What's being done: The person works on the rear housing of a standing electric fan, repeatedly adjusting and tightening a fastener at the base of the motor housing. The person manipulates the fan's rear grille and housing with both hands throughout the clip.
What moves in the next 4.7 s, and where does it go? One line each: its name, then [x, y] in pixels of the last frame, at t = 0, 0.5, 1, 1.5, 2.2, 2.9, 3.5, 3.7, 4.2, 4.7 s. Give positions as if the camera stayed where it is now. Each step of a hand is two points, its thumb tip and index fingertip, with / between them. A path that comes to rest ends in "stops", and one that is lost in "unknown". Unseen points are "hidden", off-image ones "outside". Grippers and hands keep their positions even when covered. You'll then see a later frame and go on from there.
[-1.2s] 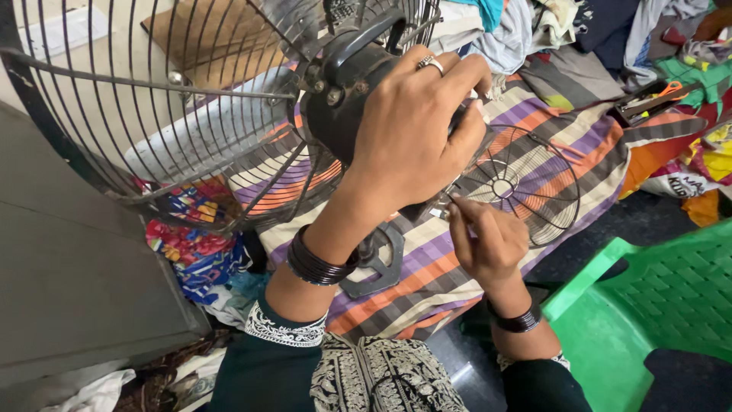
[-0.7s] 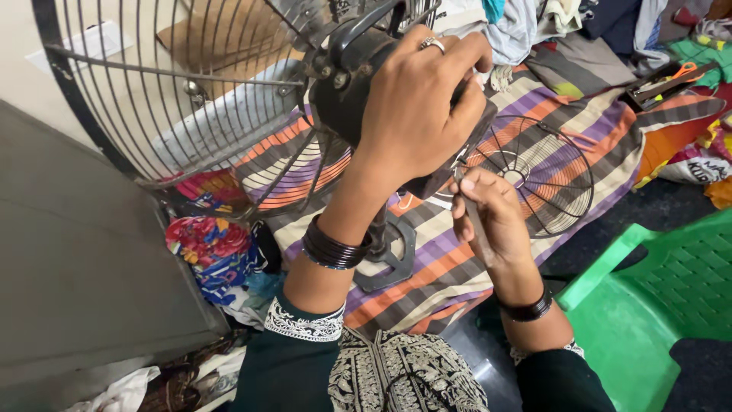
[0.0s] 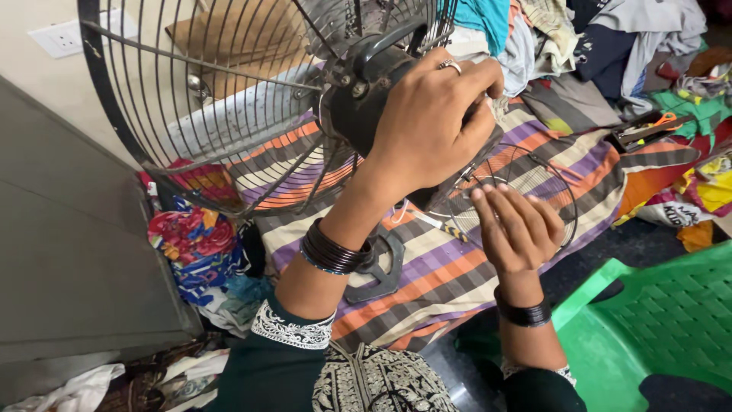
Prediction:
flat metal wrench: [503, 195] [516, 190] [521, 183] [459, 228] [508, 195] [480, 212] [459, 225] [454, 222] [443, 223] [453, 237]
left hand: [486, 99]/[490, 94] [483, 98]/[487, 90] [486, 98]/[493, 91] [488, 102]/[496, 93] [479, 100]/[488, 91] [478, 106]/[486, 90] [482, 99]/[487, 87] [483, 102]/[486, 88] [493, 118]/[494, 97] [485, 102]/[492, 92]
right hand: [482, 192]/[477, 194] [491, 194]/[471, 196] [477, 191]/[472, 192] [461, 206]/[471, 205] [484, 197]/[473, 198] [466, 195]/[469, 192] [464, 204]/[470, 196] [462, 204]/[470, 198] [457, 214]/[463, 204] [467, 203]/[468, 204]

